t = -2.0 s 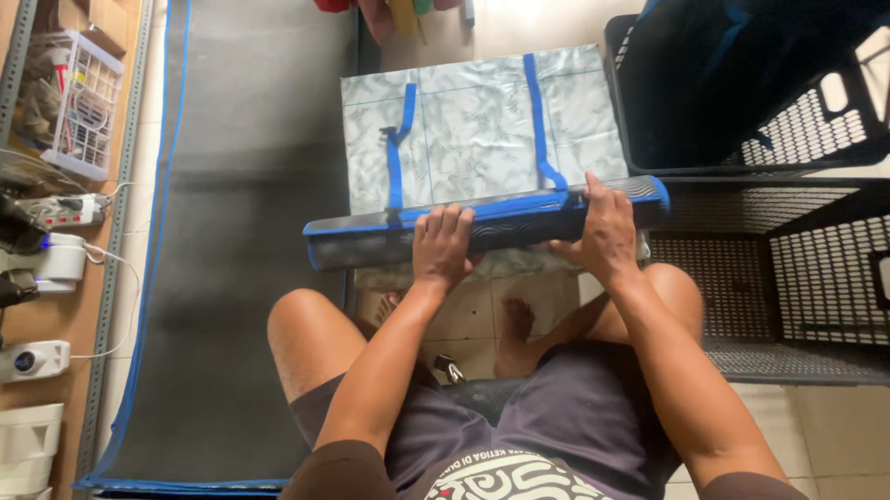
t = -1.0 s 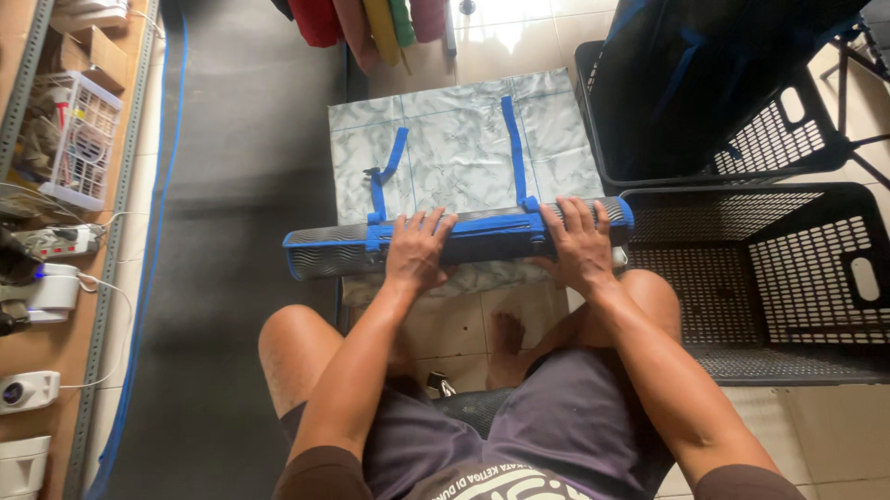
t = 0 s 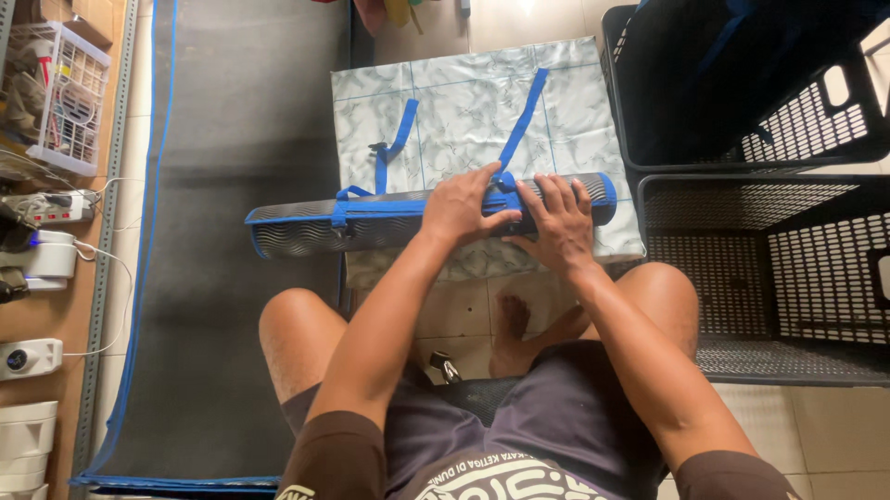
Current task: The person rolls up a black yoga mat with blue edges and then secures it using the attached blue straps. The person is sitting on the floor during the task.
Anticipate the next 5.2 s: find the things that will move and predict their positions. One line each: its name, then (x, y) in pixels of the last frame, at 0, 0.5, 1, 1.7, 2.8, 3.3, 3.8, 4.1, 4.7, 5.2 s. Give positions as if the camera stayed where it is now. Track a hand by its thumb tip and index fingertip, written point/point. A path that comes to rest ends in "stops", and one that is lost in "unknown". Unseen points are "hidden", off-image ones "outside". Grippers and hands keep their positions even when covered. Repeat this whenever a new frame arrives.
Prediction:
rolled black yoga mat with blue edges and straps: (432, 217) (437, 219) (439, 221) (461, 272) (462, 217) (459, 208) (461, 204) (460, 200) (458, 230) (459, 235)
left hand: (516, 217)/(496, 166) (487, 250)/(522, 194) (487, 222)/(528, 194) (480, 297)/(524, 260) (507, 239)/(539, 180) (506, 231)/(531, 166) (506, 224)/(529, 156) (503, 220)/(523, 152) (503, 249)/(537, 196) (519, 252)/(541, 217)
right hand: (516, 243)/(519, 183) (518, 243)/(531, 184) (515, 245)/(533, 183) (537, 241)/(549, 197) (541, 235)/(524, 256) (555, 251)/(546, 272) (567, 279)/(561, 295) (577, 274)/(568, 294) (562, 220)/(542, 238) (548, 227)/(538, 249)

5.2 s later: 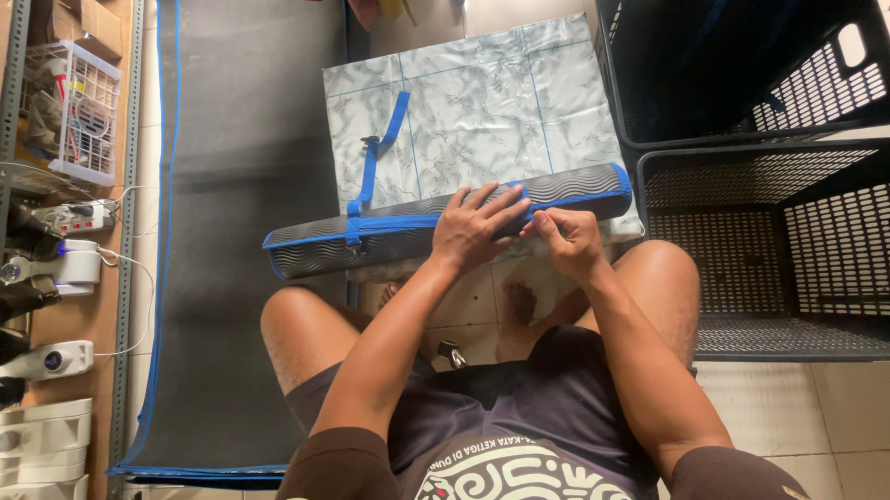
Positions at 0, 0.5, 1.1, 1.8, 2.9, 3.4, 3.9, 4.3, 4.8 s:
left hand: (512, 239)/(530, 202) (521, 228)/(523, 208) (530, 245)/(526, 225) (522, 244)/(519, 228) (531, 219)/(520, 217) (516, 218)/(519, 209) (518, 224)/(516, 215) (521, 220)/(516, 213) (520, 208)/(518, 199)
right hand: (534, 211)/(526, 234) (544, 203)/(536, 231) (551, 195)/(538, 218) (531, 207)/(527, 223) (523, 242)/(526, 193) (538, 213)/(534, 205) stops

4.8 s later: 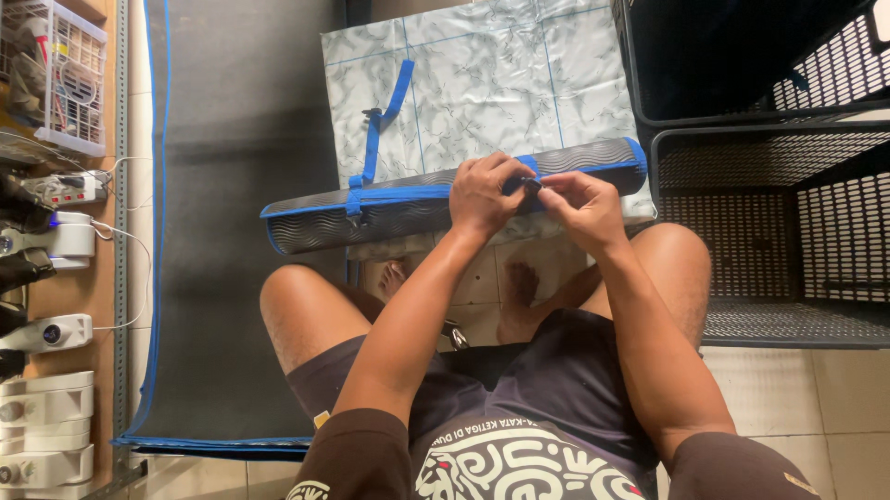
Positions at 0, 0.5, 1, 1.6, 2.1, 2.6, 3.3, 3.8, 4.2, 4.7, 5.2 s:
left hand: (530, 186)/(528, 176) (527, 196)/(528, 181) (526, 187)/(518, 184) (527, 197)/(530, 179) (528, 213)/(532, 200) (528, 213)/(530, 200) (532, 213)/(529, 198) (528, 225)/(528, 202) (528, 226)/(532, 208) stops
right hand: (542, 193)/(541, 178) (544, 197)/(542, 182) (544, 191)/(543, 184) (547, 193)/(548, 187) (553, 194)/(553, 189) (556, 186)/(555, 175) (558, 188)/(557, 185) stops

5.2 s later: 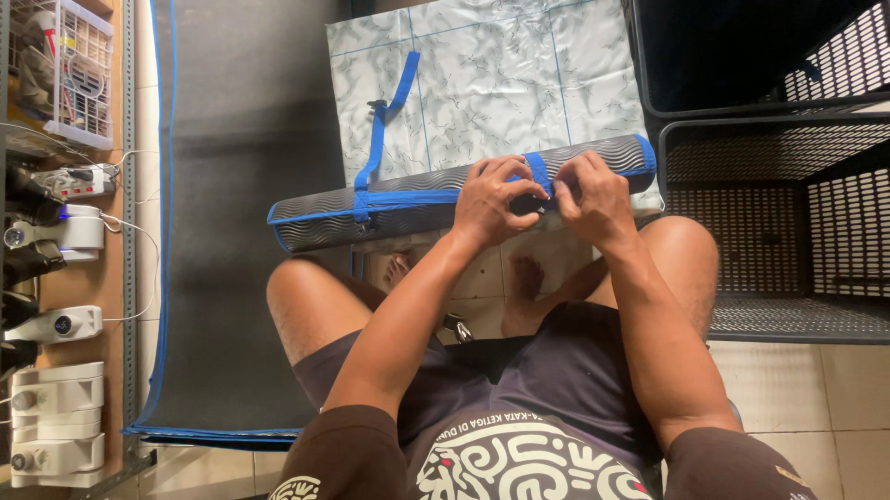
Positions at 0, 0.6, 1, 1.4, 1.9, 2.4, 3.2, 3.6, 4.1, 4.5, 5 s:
rolled black yoga mat with blue edges and straps: (462, 196) (462, 195) (462, 193) (460, 193) (460, 194) (459, 195) (514, 195) (511, 195) (503, 200) stops
left hand: (537, 216)/(539, 199) (526, 209)/(530, 179) (526, 218)/(531, 154) (538, 188)/(529, 150) (542, 214)/(528, 153) (414, 234)/(413, 171) (454, 231)/(464, 165) (419, 245)/(407, 186) (421, 242)/(400, 189) (415, 244)/(393, 180) (416, 249)/(392, 179)
right hand: (557, 185)/(559, 180) (571, 178)/(567, 168) (582, 166)/(576, 153) (570, 169)/(571, 139) (570, 171)/(570, 141) (569, 170)/(570, 141) (491, 236)/(477, 171) (487, 238)/(473, 173) (435, 245)/(402, 185) (440, 239)/(398, 189) (436, 238)/(392, 203)

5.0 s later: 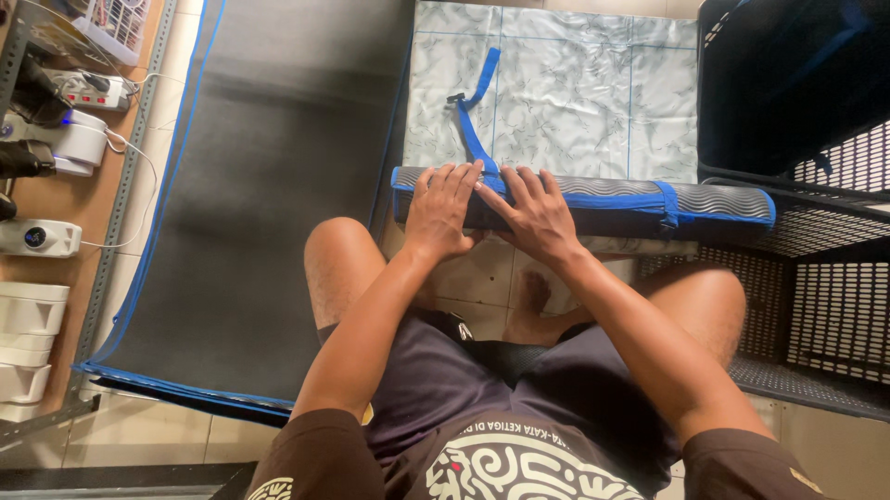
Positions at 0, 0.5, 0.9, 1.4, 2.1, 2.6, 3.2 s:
rolled black yoga mat with blue edges and straps: (580, 207) (581, 207) (582, 206) (587, 228) (585, 174) (566, 193) (567, 193)
left hand: (477, 236)/(480, 161) (478, 234)/(488, 169) (482, 218)/(487, 167) (511, 180)/(505, 197) (503, 211)/(495, 224) (481, 232)/(470, 232) (480, 219)/(470, 221)
right hand: (501, 229)/(478, 184) (498, 228)/(485, 180) (503, 228)/(489, 173) (514, 266)/(495, 221) (519, 196)/(532, 127) (490, 218)/(476, 157) (488, 223)/(475, 158)

